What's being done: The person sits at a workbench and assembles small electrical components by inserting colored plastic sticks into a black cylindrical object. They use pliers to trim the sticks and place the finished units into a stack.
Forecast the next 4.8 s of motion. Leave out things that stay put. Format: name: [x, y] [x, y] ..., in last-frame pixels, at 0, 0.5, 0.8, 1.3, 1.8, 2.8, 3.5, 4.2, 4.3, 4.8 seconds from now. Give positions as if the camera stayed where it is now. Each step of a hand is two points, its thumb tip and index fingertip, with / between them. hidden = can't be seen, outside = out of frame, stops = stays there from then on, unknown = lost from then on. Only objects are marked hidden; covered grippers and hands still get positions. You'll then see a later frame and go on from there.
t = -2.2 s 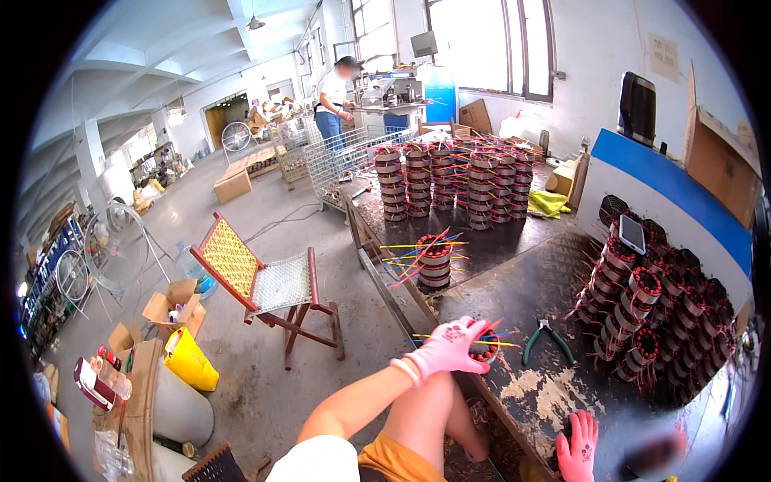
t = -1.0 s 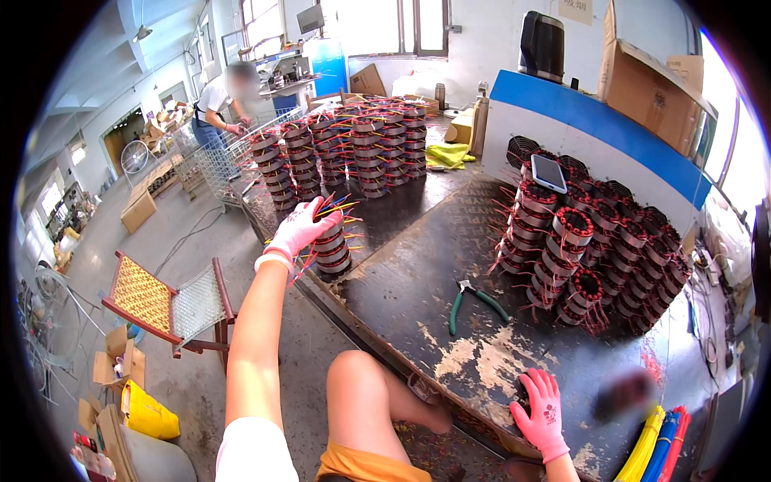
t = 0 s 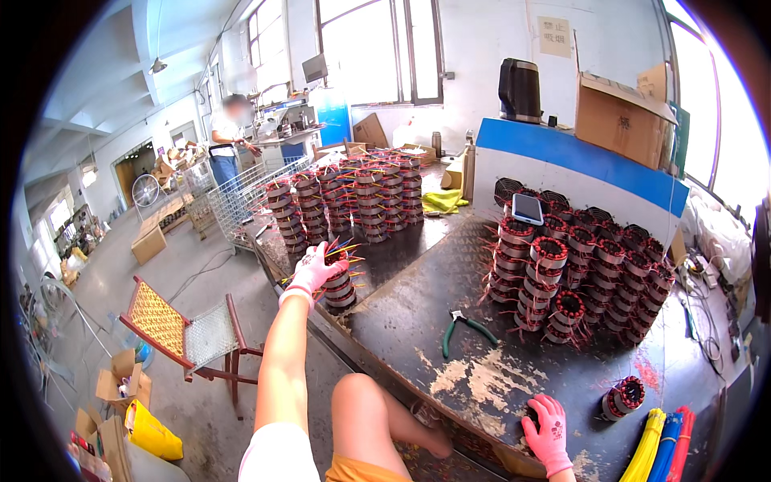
yellow wire stick: hidden hidden hidden hidden hidden hidden hidden outside outside [483, 415]
left hand: [347, 266]/[324, 241] [345, 264]/[323, 242] [346, 266]/[324, 243] [346, 265]/[325, 241] [338, 245]/[318, 229] [513, 419]/[520, 394] [529, 449]/[548, 430] [527, 449]/[546, 431] [520, 450]/[540, 436] [516, 445]/[531, 437]
right hand: [524, 423]/[532, 405] [526, 423]/[533, 406] [524, 424]/[532, 406] [524, 423]/[532, 404] [533, 421]/[541, 402] [596, 406]/[610, 382] [601, 475]/outside outside outside [539, 455]/[524, 464]

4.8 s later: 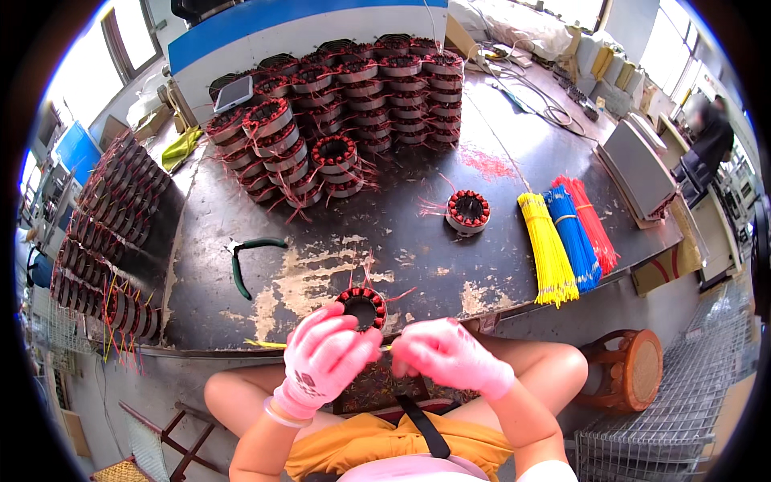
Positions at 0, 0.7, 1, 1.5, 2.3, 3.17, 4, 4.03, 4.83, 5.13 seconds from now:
yellow wire stick: [301, 346] [325, 318] [323, 320] [317, 323] [324, 318] stops
left hand: [372, 343]/[374, 330] [365, 308]/[368, 294] [367, 303]/[373, 283] [376, 315]/[381, 301] [386, 317]/[390, 308] stops
right hand: [404, 341]/[399, 357] [401, 311]/[400, 308] [372, 292]/[369, 299] [405, 311]/[401, 302] [404, 305]/[405, 289] [399, 305]/[404, 311] [404, 310]/[408, 317] [404, 308]/[407, 319] [408, 323]/[407, 320] [400, 301]/[399, 317]

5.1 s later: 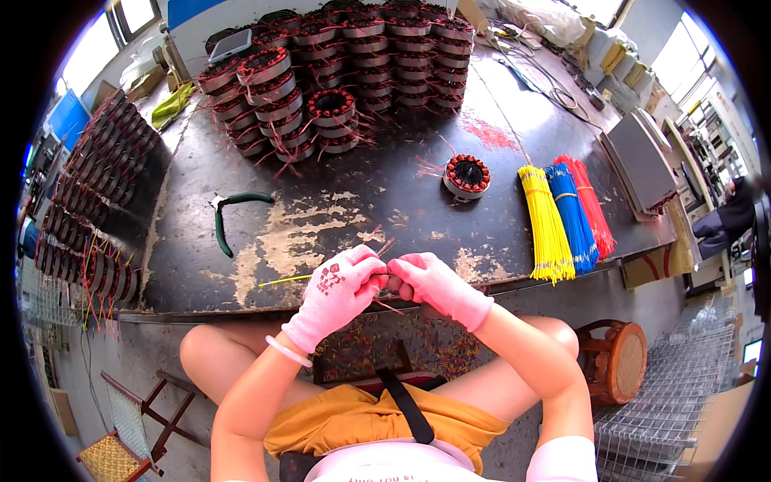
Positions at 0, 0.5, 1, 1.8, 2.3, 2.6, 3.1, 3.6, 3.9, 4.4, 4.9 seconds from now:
stator with red windings: [331, 275] [331, 275] [331, 275] [337, 296] [345, 296] [338, 287] [326, 268] stops
yellow wire stick: [310, 277] [310, 279] [340, 286] [350, 282] [356, 280] [307, 274] stops
blue wire stick: hidden hidden hidden hidden [598, 257] [444, 275] [355, 255] [292, 277] [295, 281] [303, 281] [308, 281]
left hand: [378, 283]/[378, 276] [375, 282]/[381, 278] [338, 266]/[344, 249] [345, 267]/[348, 251] [356, 267]/[357, 252] [417, 294]/[429, 269] [352, 264]/[358, 247] [367, 274]/[369, 263] [370, 277]/[370, 266] [376, 281]/[376, 271] [378, 283]/[381, 272]
right hand: [391, 265]/[388, 283] [403, 281]/[415, 282] [379, 277]/[397, 285] [569, 260]/[578, 268] [603, 274]/[605, 278] [489, 305]/[500, 300] [365, 267]/[368, 272] [395, 276]/[393, 267] [389, 268]/[386, 260] [388, 265]/[388, 266] [396, 282]/[394, 277]

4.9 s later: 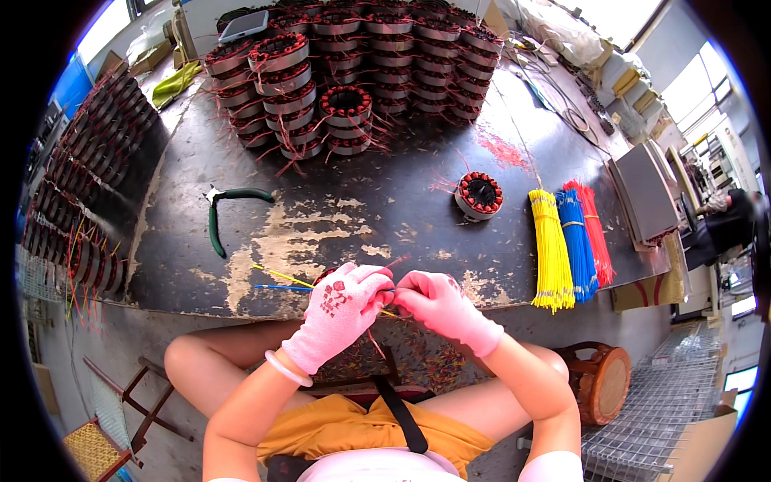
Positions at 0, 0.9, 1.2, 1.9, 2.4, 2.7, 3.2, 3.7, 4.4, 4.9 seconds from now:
stator with red windings: [328, 278] [328, 278] [328, 278] [328, 278] [328, 278] [328, 278] [328, 278] [328, 278] [328, 278] [362, 301]
yellow wire stick: [310, 286] [310, 286] [310, 286] [310, 286] [310, 286] [310, 286] [310, 286] [310, 286] [310, 286] [348, 301]
blue wire stick: [307, 289] [307, 289] [306, 287] [307, 290] [312, 290] [309, 290] [309, 291] [310, 289] [307, 291] [368, 290]
left hand: [381, 298]/[385, 287] [380, 298]/[384, 287] [379, 297]/[383, 287] [379, 299]/[383, 293] [381, 304]/[387, 295] [375, 306]/[381, 295] [381, 301]/[385, 293] [376, 305]/[384, 294] [378, 300]/[382, 291] [357, 287]/[374, 264]
right hand: [399, 297]/[397, 291] [396, 295]/[398, 276] [403, 295]/[399, 286] [398, 303]/[391, 305] [401, 296]/[398, 307] [426, 326]/[442, 316] [403, 301]/[396, 308] [405, 292]/[392, 308] [390, 296]/[396, 293] [382, 289]/[399, 289]

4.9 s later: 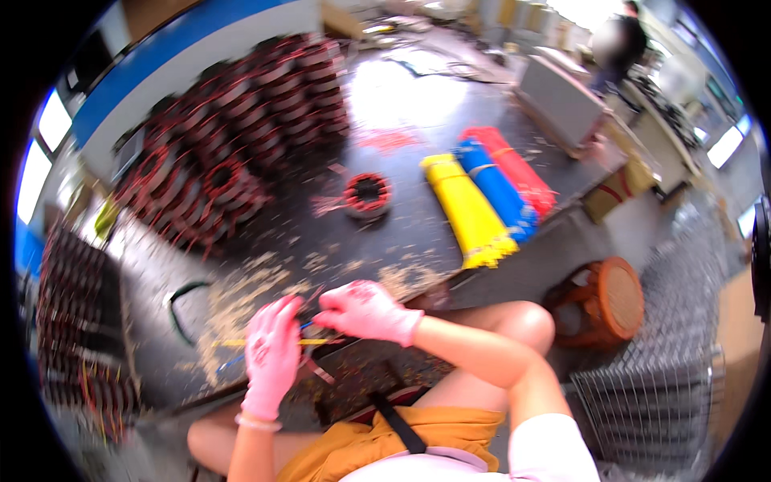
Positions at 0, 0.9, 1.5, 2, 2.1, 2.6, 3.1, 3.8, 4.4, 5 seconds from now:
stator with red windings: [302, 337] [297, 344] [262, 350] stops
yellow wire stick: [289, 342] [292, 343] [256, 335] stops
blue wire stick: [301, 327] [296, 328] [231, 342] stops
red wire stick: hidden [551, 204] [239, 367] [247, 354] [252, 355] [246, 347] [254, 350] [262, 344] stops
left hand: [294, 327]/[297, 303] [288, 328]/[291, 306] [319, 371]/[325, 361] [284, 315]/[282, 301] [289, 316]/[284, 298] [305, 324]/[302, 314] [316, 328]/[309, 318] [319, 328]/[317, 321] stops
right hand: [315, 320]/[335, 313] [561, 203]/[560, 218] [352, 368]/[371, 358] [314, 313]/[313, 307] [307, 312]/[305, 308] [322, 316]/[313, 306] [317, 308]/[317, 305] [331, 321]/[334, 324] [327, 319]/[331, 315] [335, 321]/[337, 330]

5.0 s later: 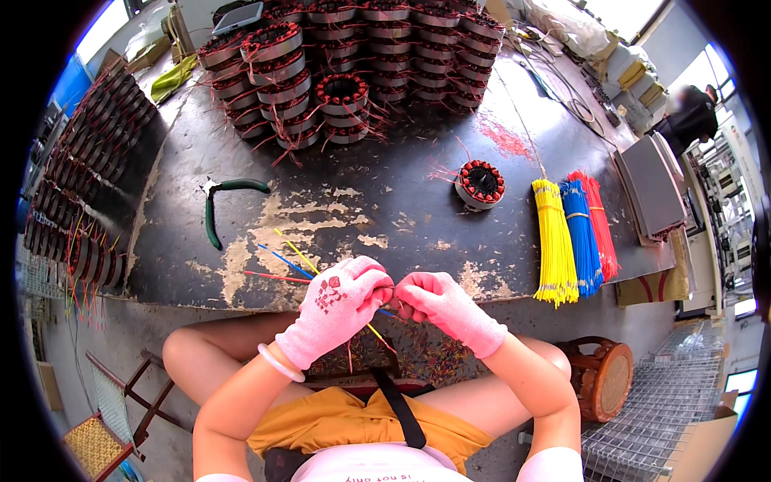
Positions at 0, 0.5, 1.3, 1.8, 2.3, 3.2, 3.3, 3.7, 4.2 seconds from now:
stator with red windings: [365, 309] [365, 309] [365, 309] [365, 309] [365, 309] [365, 309] [365, 309] [330, 317] hidden
yellow wire stick: [317, 272] [317, 272] [317, 272] [317, 272] [317, 272] [317, 272] [317, 272] [346, 301] hidden
blue wire stick: [310, 276] [310, 276] [310, 276] [310, 276] [310, 276] [310, 276] [310, 276] [342, 304] hidden
red wire stick: [308, 282] [308, 281] [311, 280] [306, 280] [303, 281] [280, 289] [344, 285] [362, 284] hidden
left hand: [379, 294]/[384, 286] [383, 294]/[383, 287] [382, 296]/[387, 288] [381, 294]/[380, 287] [376, 295]/[380, 287] [355, 293]/[364, 265] [340, 294]/[352, 252] [353, 337]/[362, 264] [386, 312]/[374, 259]
right hand: [400, 291]/[394, 299] [396, 281]/[397, 291] [399, 285]/[397, 298] [398, 300]/[397, 274] [396, 298]/[403, 289] [378, 282]/[385, 287] [380, 278]/[387, 288] [390, 274]/[403, 281] [212, 236]/[253, 173]

